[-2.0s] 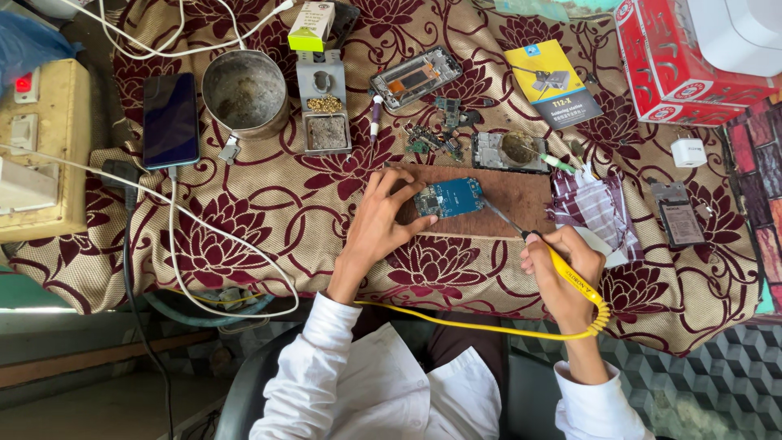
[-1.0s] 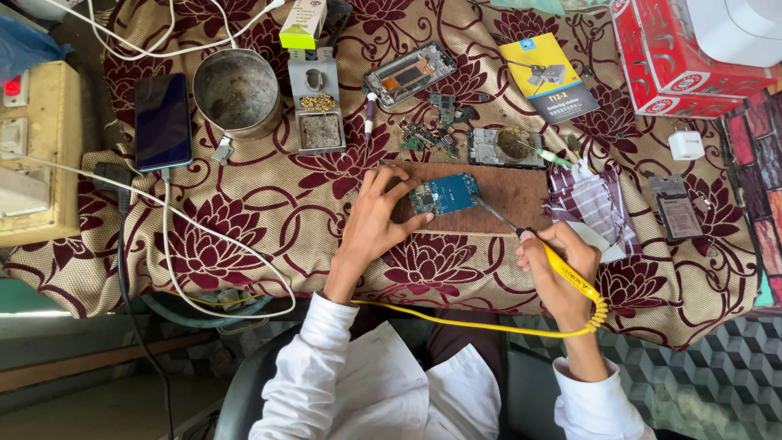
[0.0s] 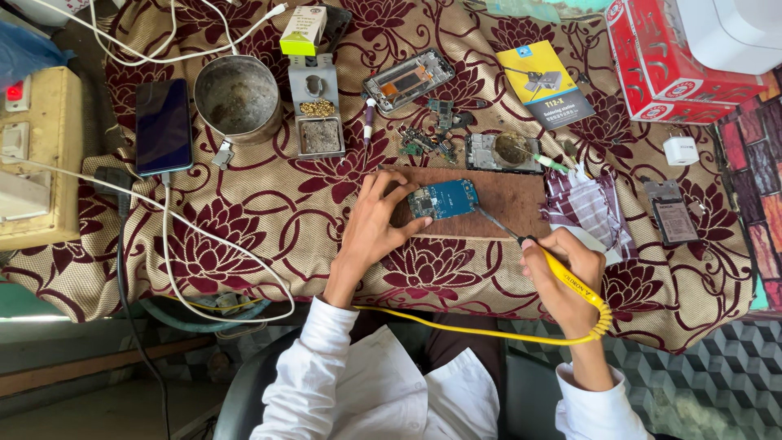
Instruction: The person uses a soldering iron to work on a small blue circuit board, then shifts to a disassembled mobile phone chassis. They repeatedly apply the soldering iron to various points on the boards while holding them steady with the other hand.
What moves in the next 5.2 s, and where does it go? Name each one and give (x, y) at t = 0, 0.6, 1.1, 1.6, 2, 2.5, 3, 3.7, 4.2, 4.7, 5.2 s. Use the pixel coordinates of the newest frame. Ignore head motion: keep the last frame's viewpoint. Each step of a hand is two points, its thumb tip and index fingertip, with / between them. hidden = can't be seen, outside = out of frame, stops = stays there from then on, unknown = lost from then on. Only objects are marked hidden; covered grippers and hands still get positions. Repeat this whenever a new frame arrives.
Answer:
yellow soldering iron: (547, 259) (548, 259) (547, 259) (536, 263) (522, 268) (505, 269) (504, 268) (501, 261) (504, 253) (511, 248) (512, 245)
right hand: (528, 243)/(536, 257) (529, 243)/(537, 256) (527, 243)/(535, 255) (517, 248)/(526, 260) (504, 255)/(512, 267) (488, 258)/(499, 265) (486, 256)/(497, 266) (481, 249)/(489, 260) (484, 243)/(491, 253) (488, 236)/(493, 248) (490, 234)/(496, 243)

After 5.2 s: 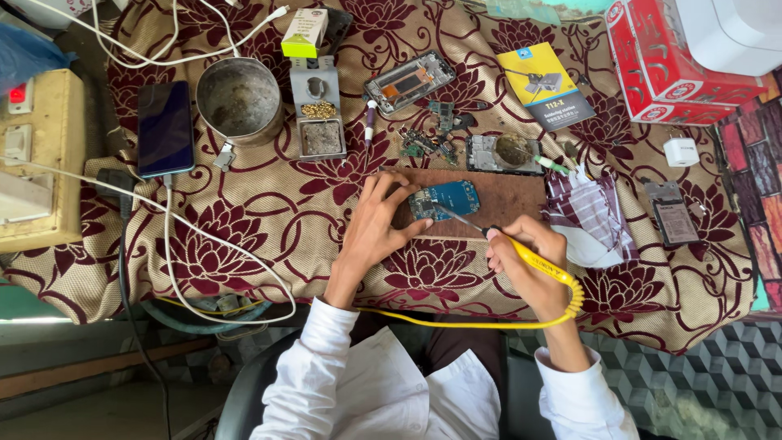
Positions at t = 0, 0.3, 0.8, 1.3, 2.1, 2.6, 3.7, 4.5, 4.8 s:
yellow soldering iron: (514, 247) (519, 221) (511, 208) (527, 235) (565, 218) (511, 239) (492, 209) stops
right hand: (492, 235)/(498, 245) (494, 211)/(501, 227) (486, 209)/(498, 214) (505, 229)/(507, 235) (547, 211)/(549, 207) (491, 236)/(491, 230) (470, 206)/(486, 214) stops

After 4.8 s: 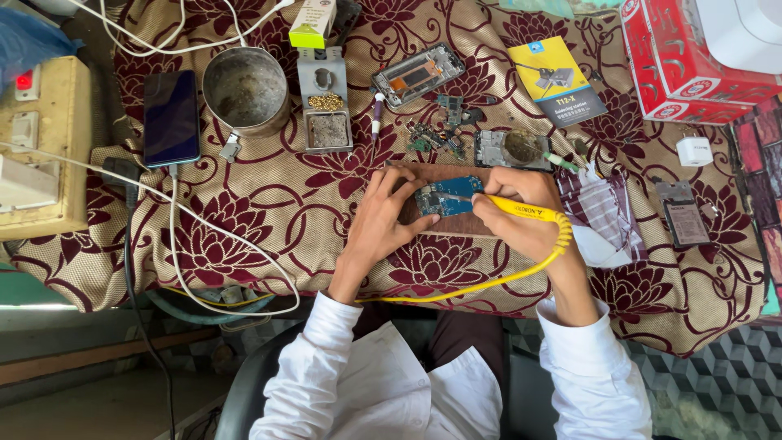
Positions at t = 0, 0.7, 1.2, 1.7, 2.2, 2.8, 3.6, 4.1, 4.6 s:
left hand: (434, 222)/(422, 184) (434, 223)/(425, 184) (435, 224)/(424, 184) (434, 224)/(425, 185) (435, 225)/(426, 184) (412, 198)/(419, 183) (431, 226)/(425, 153) (428, 223)/(409, 142) (431, 223)/(414, 144)

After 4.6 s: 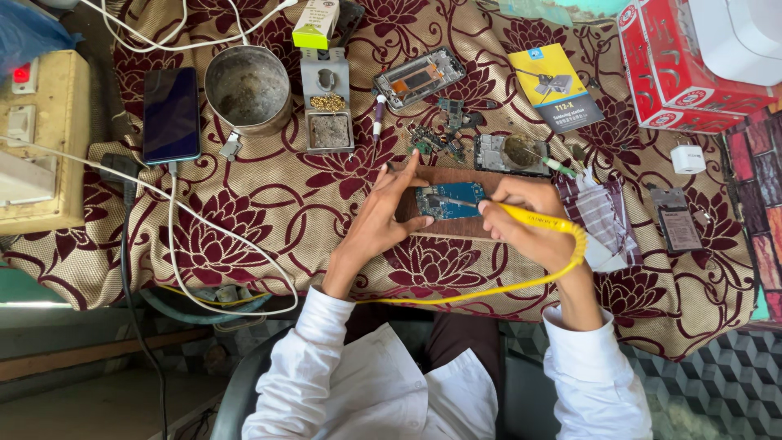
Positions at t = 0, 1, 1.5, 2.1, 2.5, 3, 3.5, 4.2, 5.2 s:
yellow soldering iron: (507, 210) (504, 210) (492, 221) (451, 256) (464, 253) (495, 241) (507, 215) stops
right hand: (484, 209)/(492, 217) (482, 207)/(490, 215) (473, 220)/(481, 223) (439, 253)/(456, 258) (451, 239)/(465, 254) (480, 231)/(487, 240) (488, 213)/(496, 221) (480, 221)/(492, 221) (485, 216)/(497, 224)

